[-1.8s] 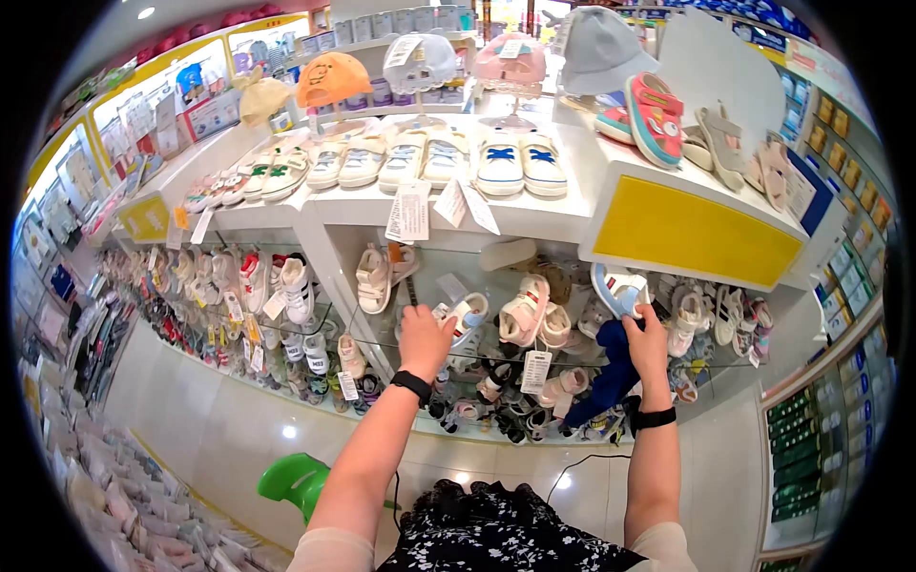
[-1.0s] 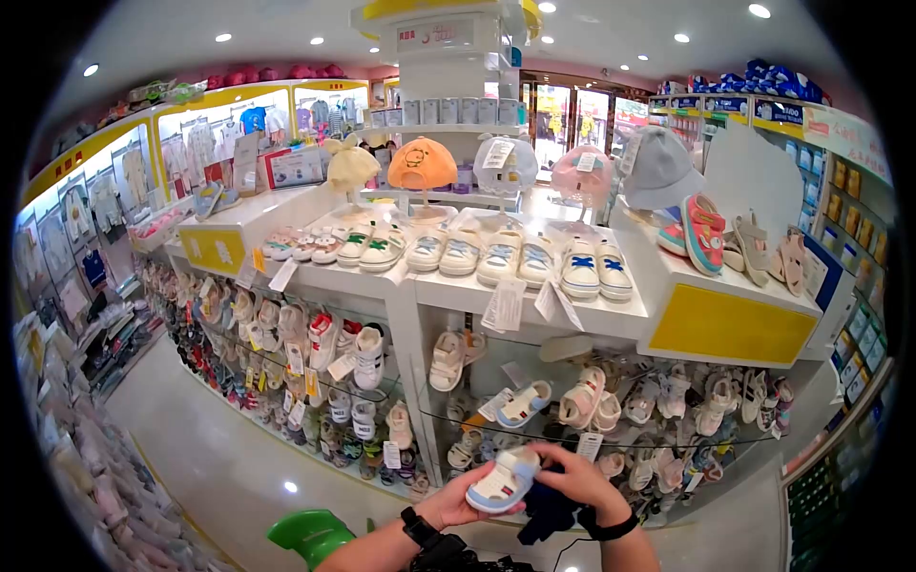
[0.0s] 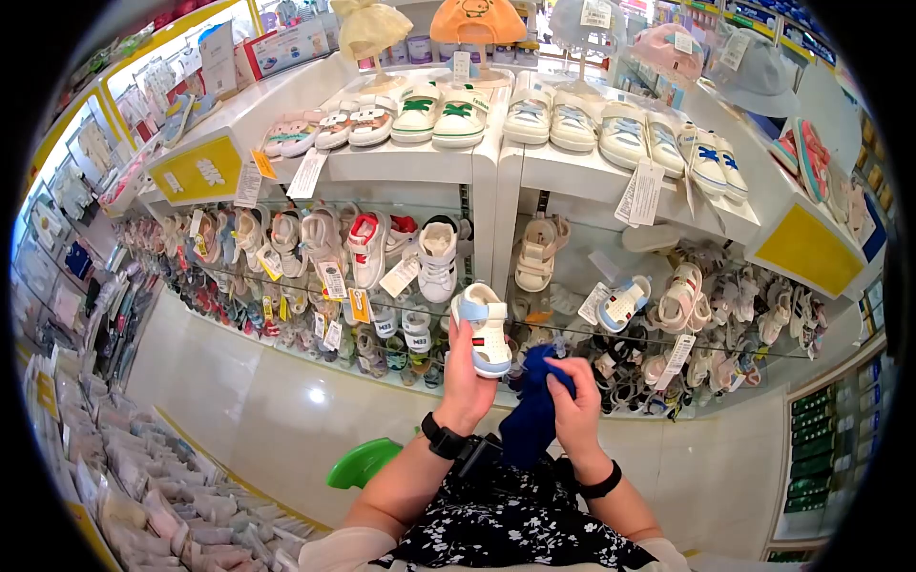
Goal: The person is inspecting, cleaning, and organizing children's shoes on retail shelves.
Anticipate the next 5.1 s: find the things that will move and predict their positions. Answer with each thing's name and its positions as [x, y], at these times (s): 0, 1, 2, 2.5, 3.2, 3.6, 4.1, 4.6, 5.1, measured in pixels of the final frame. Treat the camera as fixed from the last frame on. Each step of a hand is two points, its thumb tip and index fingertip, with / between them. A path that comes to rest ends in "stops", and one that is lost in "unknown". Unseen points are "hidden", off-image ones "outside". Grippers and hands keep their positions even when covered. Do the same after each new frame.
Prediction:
dark blue cloth: [532, 405] [523, 371] [522, 353] [540, 376] [599, 358] [604, 348] [620, 341] [629, 350] [569, 342]
white and light blue sandal: [484, 330] [501, 335] [502, 341] [501, 370] [575, 380] [555, 397] [582, 383] [536, 345] [543, 374]
left hand: [459, 321]/[480, 309] [497, 338]/[494, 327] [502, 347]/[502, 331] [510, 375]/[495, 346] [586, 374]/[576, 348] [568, 354]/[598, 383] [594, 360]/[575, 335] [536, 325]/[566, 321] [554, 347]/[571, 345]
right hand: [543, 382]/[543, 365] [516, 391]/[513, 366] [515, 374]/[527, 362] [548, 364]/[549, 353] [614, 338]/[601, 329] [609, 359]/[592, 346] [620, 341]/[611, 336] [657, 321]/[641, 312] [569, 348]/[583, 341]

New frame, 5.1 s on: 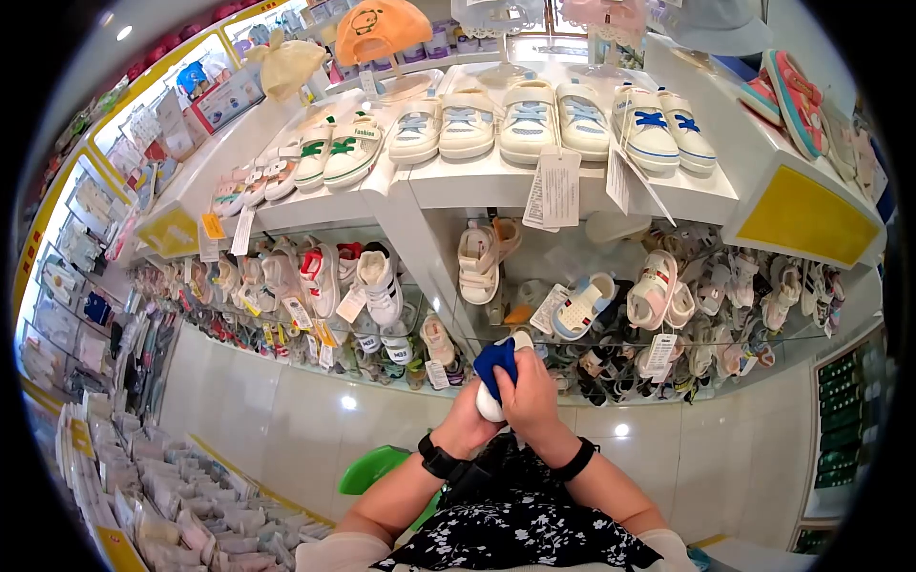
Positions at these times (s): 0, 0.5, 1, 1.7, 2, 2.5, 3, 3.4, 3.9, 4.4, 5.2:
dark blue cloth: [495, 366] [544, 353] [537, 360] [576, 393] [584, 344] [611, 388] [612, 376] [577, 358] [544, 351] [564, 351] [558, 357]
white and light blue sandal: [497, 389] [482, 382] [517, 404] [525, 320] [550, 281] [556, 250] [529, 257] stops
white and light blue sandal with tags: [582, 306] [582, 306] [582, 306] [582, 306] [584, 305] [601, 327] [599, 314] [544, 290] [543, 299] [537, 279] [536, 279]
left hand: [489, 368]/[512, 362] [467, 369]/[501, 366] [513, 388]/[532, 387] [528, 336]/[516, 308] [549, 302]/[540, 275] [558, 273]/[550, 248] [541, 314]/[544, 300] [514, 327]/[510, 304] [476, 302]/[497, 289] [476, 315]/[457, 287] [499, 310]/[505, 301]
right hand: [496, 372]/[512, 363] [566, 330]/[535, 325] [541, 344]/[528, 347] [588, 360]/[590, 370] [588, 318]/[606, 291] [609, 345]/[617, 335] [611, 339]/[617, 326] [554, 308]/[561, 295] [552, 318]/[557, 305] [544, 293]/[548, 276] [545, 298]/[548, 270]

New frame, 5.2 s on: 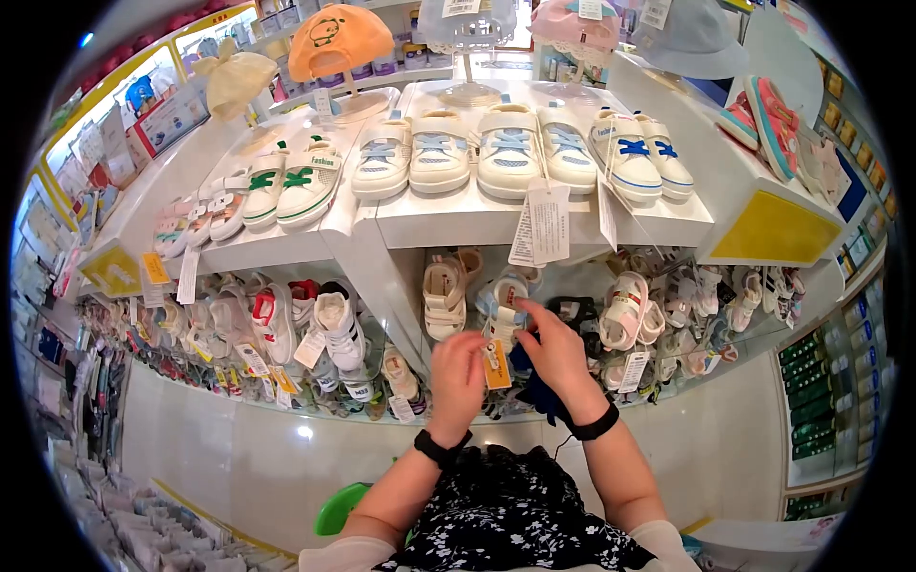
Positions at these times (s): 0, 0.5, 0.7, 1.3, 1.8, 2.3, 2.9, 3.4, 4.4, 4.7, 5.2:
dark blue cloth: [541, 392] [564, 388] [570, 385] [496, 346] [508, 370] [520, 376] [527, 364] [574, 382] [533, 385] [531, 384] [557, 400]
white and light blue sandal: [491, 293] [491, 293] [491, 293] hidden hidden [509, 293] [500, 305] [527, 286] stops
white and light blue sandal with tags: [505, 310] [570, 321] [579, 308] [582, 307] [584, 306] [584, 306] [584, 306] [572, 318] [519, 314] [520, 305] [518, 316]
cream sandal: [444, 297] [443, 294] [442, 311] [402, 391] [401, 386] [440, 327] stops
cream sandal with tags: [467, 266] [467, 266] [467, 266] [449, 279] [444, 312] [466, 288] stops
left hand: [476, 351]/[483, 342] [451, 312]/[444, 293] [447, 328]/[440, 316] [404, 413]/[394, 402] [406, 401]/[395, 390] [451, 343]/[442, 331] [446, 337]/[443, 317] [512, 361]/[503, 332] [505, 393]/[501, 371] [501, 400]/[501, 382] [505, 393]/[507, 374]
right hand: [522, 333]/[523, 305] [581, 331]/[586, 315] [562, 332]/[569, 299] [469, 271]/[474, 266] [463, 305]/[470, 301] [515, 308]/[523, 271] [520, 296]/[524, 281] [578, 321]/[587, 300] [531, 332]/[539, 319] [522, 327]/[530, 314] [573, 361]/[585, 330]

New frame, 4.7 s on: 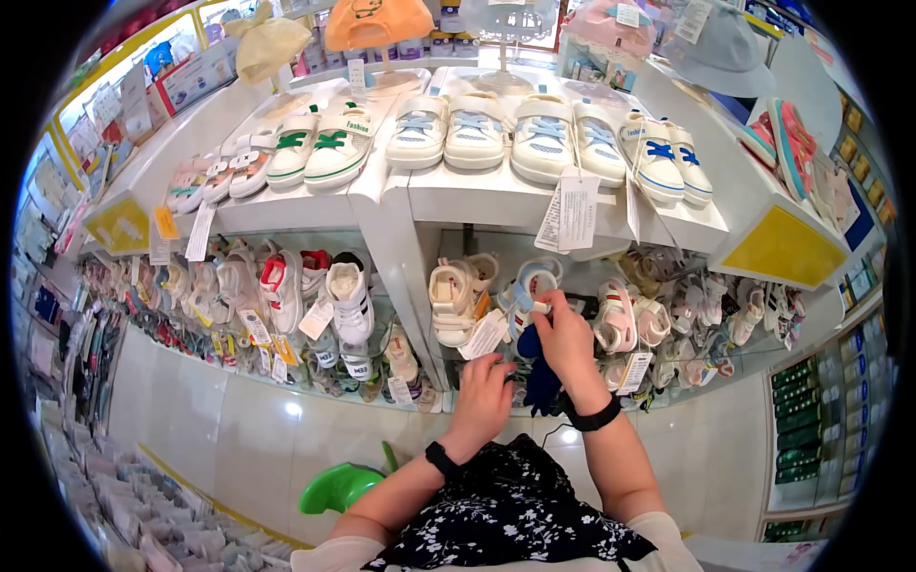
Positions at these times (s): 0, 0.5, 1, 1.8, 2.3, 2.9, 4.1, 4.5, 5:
dark blue cloth: [540, 372] [565, 389] [612, 387] [663, 387] [716, 357] [723, 343] [630, 324] [613, 340] [619, 314]
pink and white sandal: [615, 316] [615, 316] [616, 316] [636, 325] [713, 297] [739, 288] [683, 302] stops
pink and white sandal with tag: [650, 320] [650, 320] [656, 316] [678, 311] [736, 294] hidden hidden hidden hidden
tan sandal with flag patch: hidden hidden hidden hidden hidden [629, 268] [620, 414] [610, 402] [614, 400]
tan sandal with flag patch: hidden [641, 273] [641, 273] [641, 273] [641, 273] [644, 281] [560, 397] [560, 383] [567, 378]
left hand: [509, 386]/[511, 368] [513, 379]/[516, 360] [591, 380]/[591, 358] [638, 347]/[617, 314] [650, 310]/[646, 296] [646, 267]/[625, 232] [579, 433]/[591, 394] [570, 419]/[591, 381] [579, 410]/[594, 381]
right hand: [536, 315]/[544, 303] [584, 352]/[597, 322] [630, 342]/[645, 331] [666, 345]/[667, 328] [736, 293]/[742, 286] [737, 297]/[738, 290] [647, 360]/[633, 334] [599, 285]/[579, 265] [606, 330]/[626, 298]

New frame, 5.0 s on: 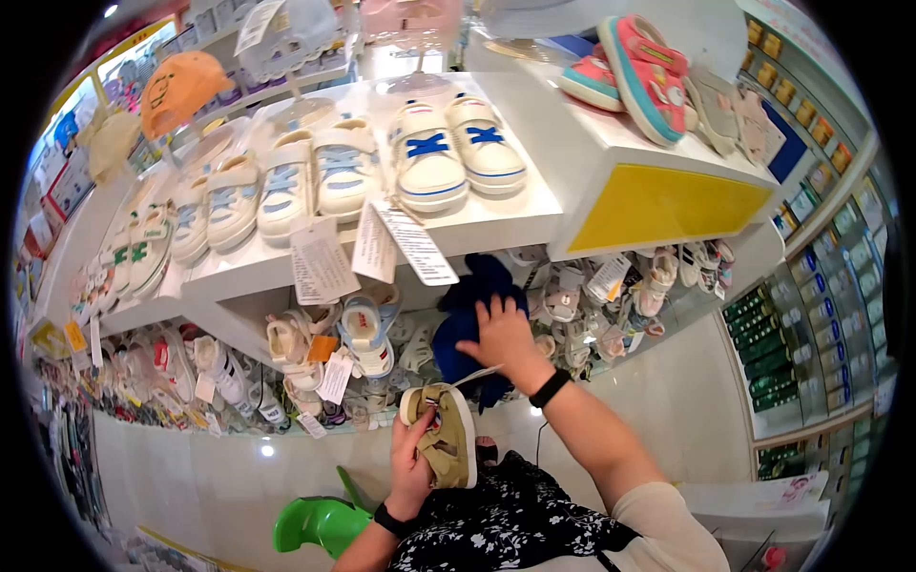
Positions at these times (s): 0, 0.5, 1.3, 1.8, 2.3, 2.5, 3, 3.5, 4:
dark blue cloth: [475, 322] [577, 393] [600, 358] [558, 415] [591, 400] [656, 391] [685, 376] [677, 372] [600, 431]
tan sandal with flag patch: [445, 435] [459, 430] [438, 442] [450, 403] [527, 376] [555, 326] [609, 287] stops
tan sandal with flag patch: [414, 408] [430, 399] [472, 418] [507, 400] [562, 377] [617, 365] [668, 340] [634, 350] [542, 382]
left hand: [427, 440]/[434, 410] [445, 436]/[455, 402] [429, 446]/[428, 419] [457, 418]/[464, 391] [531, 385]/[529, 352] [549, 340]/[558, 304] [616, 319]/[612, 284] [662, 354]/[633, 337] [522, 380]/[544, 359]
right hand: [463, 342]/[482, 302] [597, 389]/[591, 363] [611, 373]/[609, 352] [579, 419]/[550, 394] [602, 393]/[592, 370] [658, 385]/[652, 369] [702, 366]/[694, 348] [667, 389]/[675, 375] [593, 432]/[590, 403]

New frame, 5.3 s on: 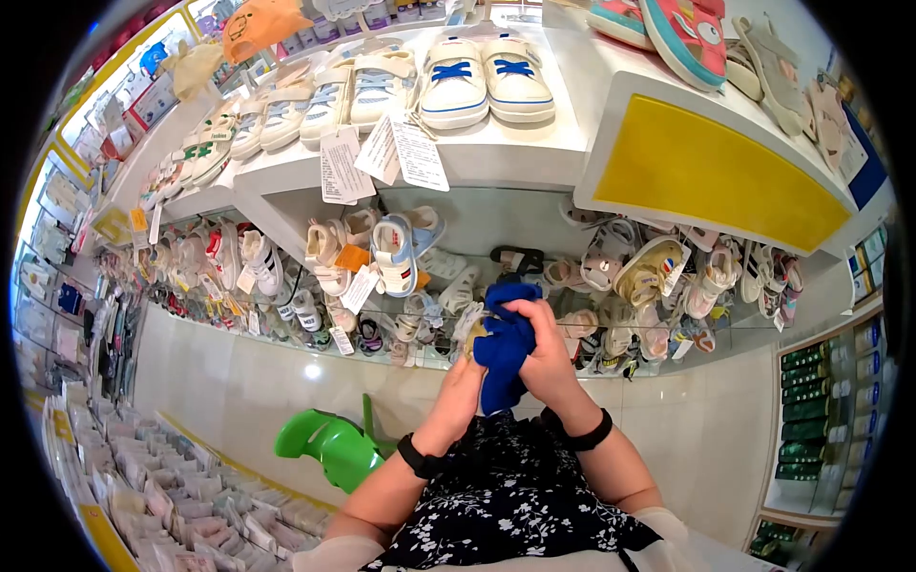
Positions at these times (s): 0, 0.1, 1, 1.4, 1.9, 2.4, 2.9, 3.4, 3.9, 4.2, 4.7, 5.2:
dark blue cloth: [505, 343] [506, 342] [547, 343] [561, 342] [541, 364] [610, 359] [662, 382] [695, 398] [695, 388] [657, 377] [512, 350] [458, 342]
pink and white sandal: [607, 255] [607, 255] [607, 255] [607, 255] [607, 255] [607, 255] [607, 255] [616, 247] [625, 240] [567, 319] [480, 327] [430, 326]
tan sandal with flag patch: [477, 337] [473, 339] [514, 366] [522, 367] [495, 336] [558, 321] [573, 260] [571, 264] [569, 268] stops
left hand: [481, 349]/[497, 336] [482, 357]/[494, 341] [531, 391]/[524, 379] [521, 385]/[518, 370] [498, 330]/[502, 318] [576, 318]/[570, 305] [604, 289]/[589, 263] [666, 212]/[656, 198] [640, 256]/[640, 243] [557, 308]/[577, 301] [469, 343]/[492, 331] [417, 351]/[433, 357]
right hand: [499, 346]/[509, 308] [501, 339]/[514, 315] [524, 344]/[537, 310] [560, 309]/[539, 307] [516, 370]/[530, 334] [600, 347]/[611, 323] [673, 369]/[667, 351] [709, 383]/[700, 368] [725, 382]/[704, 361] [696, 377]/[667, 339] [490, 371]/[494, 338] [452, 350]/[454, 345]

